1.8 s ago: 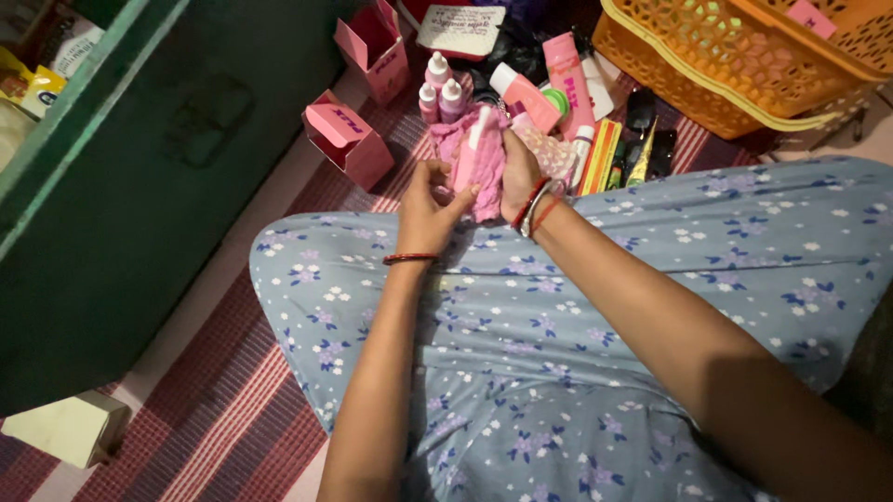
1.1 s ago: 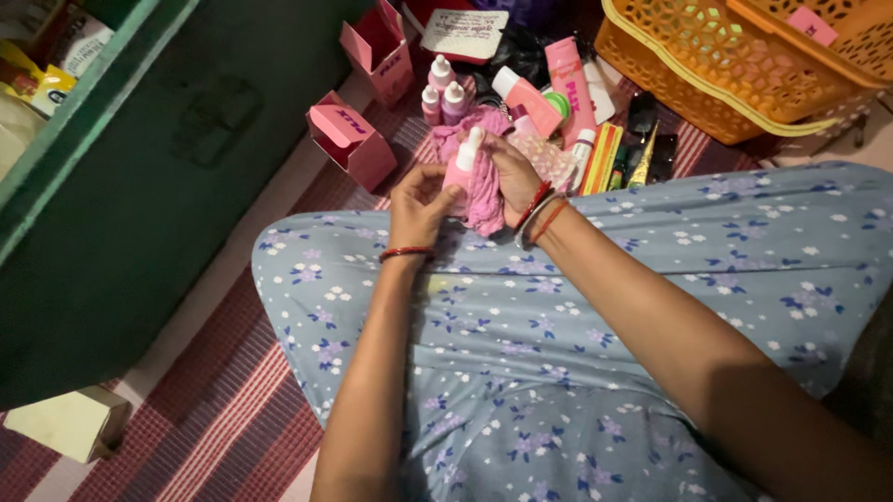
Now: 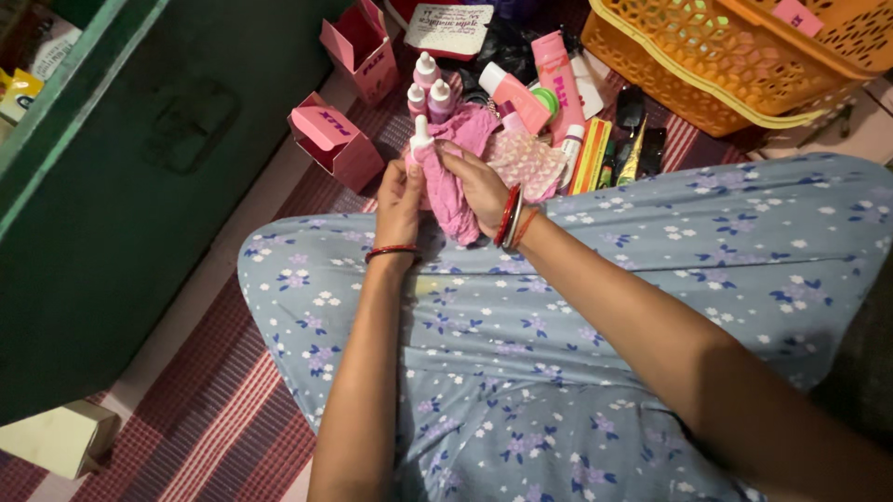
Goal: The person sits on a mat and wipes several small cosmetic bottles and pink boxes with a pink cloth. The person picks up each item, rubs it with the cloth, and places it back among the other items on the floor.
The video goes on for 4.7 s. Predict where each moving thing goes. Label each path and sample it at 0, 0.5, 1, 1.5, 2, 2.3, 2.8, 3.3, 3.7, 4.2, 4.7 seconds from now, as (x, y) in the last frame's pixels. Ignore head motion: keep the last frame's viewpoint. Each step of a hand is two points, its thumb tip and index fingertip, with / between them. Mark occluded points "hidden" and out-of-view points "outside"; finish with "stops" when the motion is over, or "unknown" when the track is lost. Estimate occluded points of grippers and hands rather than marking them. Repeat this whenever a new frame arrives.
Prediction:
pink cloth: (453, 174) (463, 178) (454, 166) (440, 178) (458, 153) (433, 161) stops
pink dropper bottle with white cap: (423, 159) (427, 186) (414, 179) (399, 153) (409, 158) (397, 157) (386, 166) (236, 155) (268, 159) (274, 160) (281, 158)
pink PLIX cardboard box: (335, 141) (335, 141) (335, 141) (335, 141) (335, 141) (335, 141) (335, 141) (335, 141) (334, 134) (360, 135) (370, 140)
left hand: (415, 166)/(423, 175) (396, 161)/(435, 164) (379, 161)/(419, 158) (376, 160)/(412, 144) (382, 157)/(417, 142) (379, 162)/(408, 151) (402, 168)/(391, 159) (249, 146)/(231, 140) (265, 157)/(260, 148) (290, 160)/(265, 140) (295, 151)/(274, 150)
right hand: (444, 155)/(418, 148) (445, 153)/(424, 150) (433, 146)/(411, 142) (451, 147)/(452, 141) (468, 139)/(475, 128) (408, 196)/(406, 130) (435, 210)/(420, 153) (363, 148)/(371, 103) (310, 164)/(309, 122) (342, 104)/(324, 91) (352, 109)/(342, 105)

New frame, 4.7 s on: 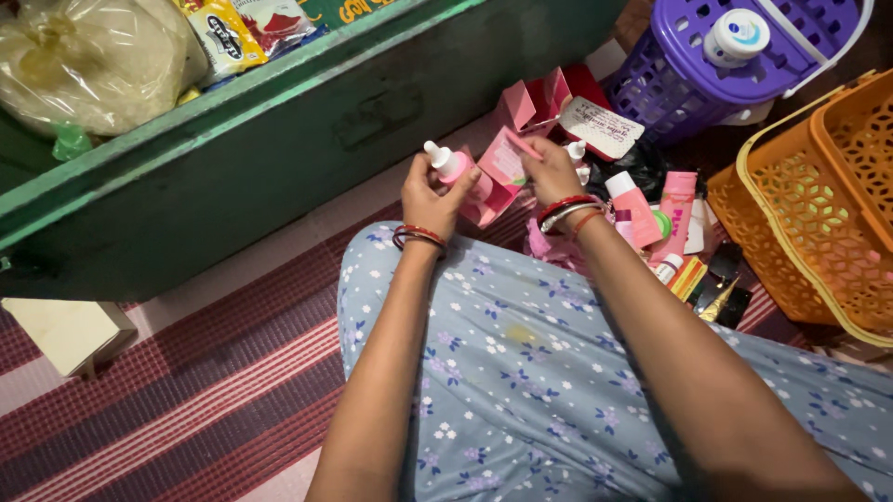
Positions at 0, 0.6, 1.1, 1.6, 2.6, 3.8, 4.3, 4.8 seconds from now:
pink dropper bottle with white cap: (458, 169) (466, 168) (477, 175) (483, 160) (490, 181) (485, 201) stops
pink PLIX cardboard box: (495, 181) (495, 185) (491, 200) (488, 199) (477, 192) (482, 190) (491, 188) (484, 181)
left hand: (475, 170)/(451, 159) (489, 181)/(467, 160) (495, 194)/(468, 160) (453, 163)/(468, 172) (453, 176)/(455, 159) (451, 172)/(449, 161) (461, 185)/(466, 179) (475, 201)/(475, 177)
right hand: (519, 156)/(509, 148) (499, 155)/(513, 131) (500, 154)/(506, 156) (509, 140)/(511, 138) (491, 170)/(501, 165) (502, 191)/(499, 167) (531, 188)/(526, 154) (514, 215)/(529, 177)

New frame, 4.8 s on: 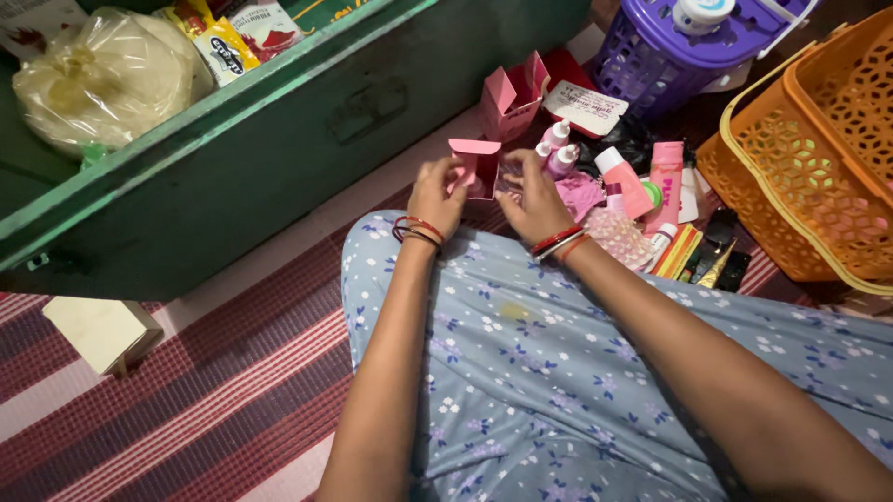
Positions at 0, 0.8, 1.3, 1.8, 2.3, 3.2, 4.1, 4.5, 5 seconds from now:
pink cloth: (578, 194) (578, 194) (578, 194) (578, 194) (578, 194) (578, 194) (585, 225) (595, 199) (593, 204)
pink PLIX cardboard box: (474, 170) (479, 168) (480, 171) (478, 174) (474, 176) (491, 186) (459, 182) stops
left hand: (461, 187)/(460, 165) (472, 170)/(466, 158) (467, 188)/(468, 162) (461, 183)/(453, 163) (464, 187)/(445, 164) (471, 214)/(483, 154) (516, 217)/(514, 180) (553, 200)/(549, 178) (559, 177)/(558, 174)
right hand: (498, 196)/(509, 158) (494, 206)/(498, 183) (495, 193)/(493, 169) (496, 199)/(491, 179) (482, 228)/(482, 184) (529, 227)/(537, 198) (595, 222)/(604, 200) (578, 240)/(593, 216) (602, 201)/(603, 198)

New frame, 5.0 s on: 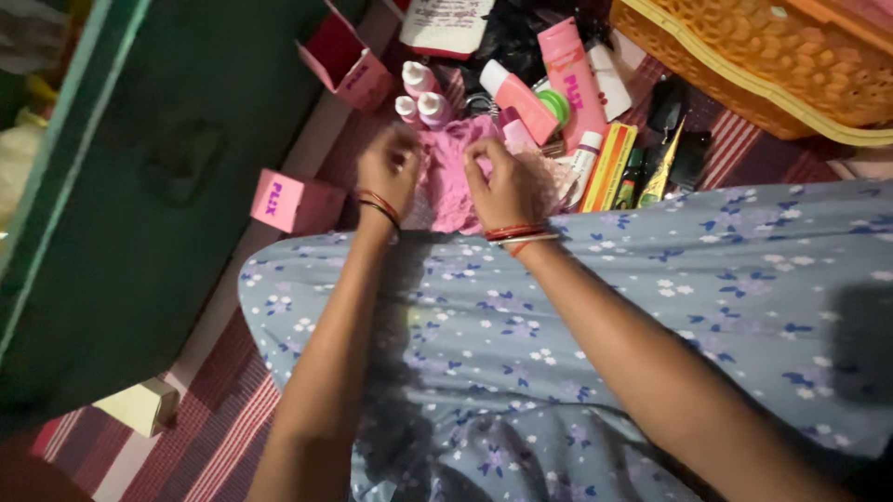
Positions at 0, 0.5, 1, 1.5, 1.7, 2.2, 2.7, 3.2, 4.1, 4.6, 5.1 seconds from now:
pink cloth: (456, 170) (464, 170) (471, 167) (415, 218) (421, 243) (453, 211) (424, 203) (460, 168) (454, 170) (445, 166) (449, 185)
pink dropper bottle with white cap: (420, 81) (424, 92) (398, 101) (407, 162) (402, 182) (420, 175) (402, 170) (416, 152) (422, 156) (439, 192) (434, 178)
left hand: (420, 148)/(421, 144) (420, 82)/(409, 79) (362, 106)/(360, 104) (371, 185)/(378, 181) (370, 210)/(377, 199) (389, 197)/(398, 190) (381, 195)/(371, 177) (407, 169)/(391, 156) (420, 169)/(428, 163) (413, 170)/(432, 181) (413, 171)/(428, 170)
right hand: (467, 161)/(470, 156) (459, 175)/(486, 136) (496, 157)/(513, 149) (427, 217)/(442, 221) (425, 238)/(432, 219) (414, 245)/(449, 200) (411, 173)/(424, 185) (426, 168)/(420, 168) (443, 174)/(442, 157) (433, 169)/(438, 168) (450, 169)/(451, 166)

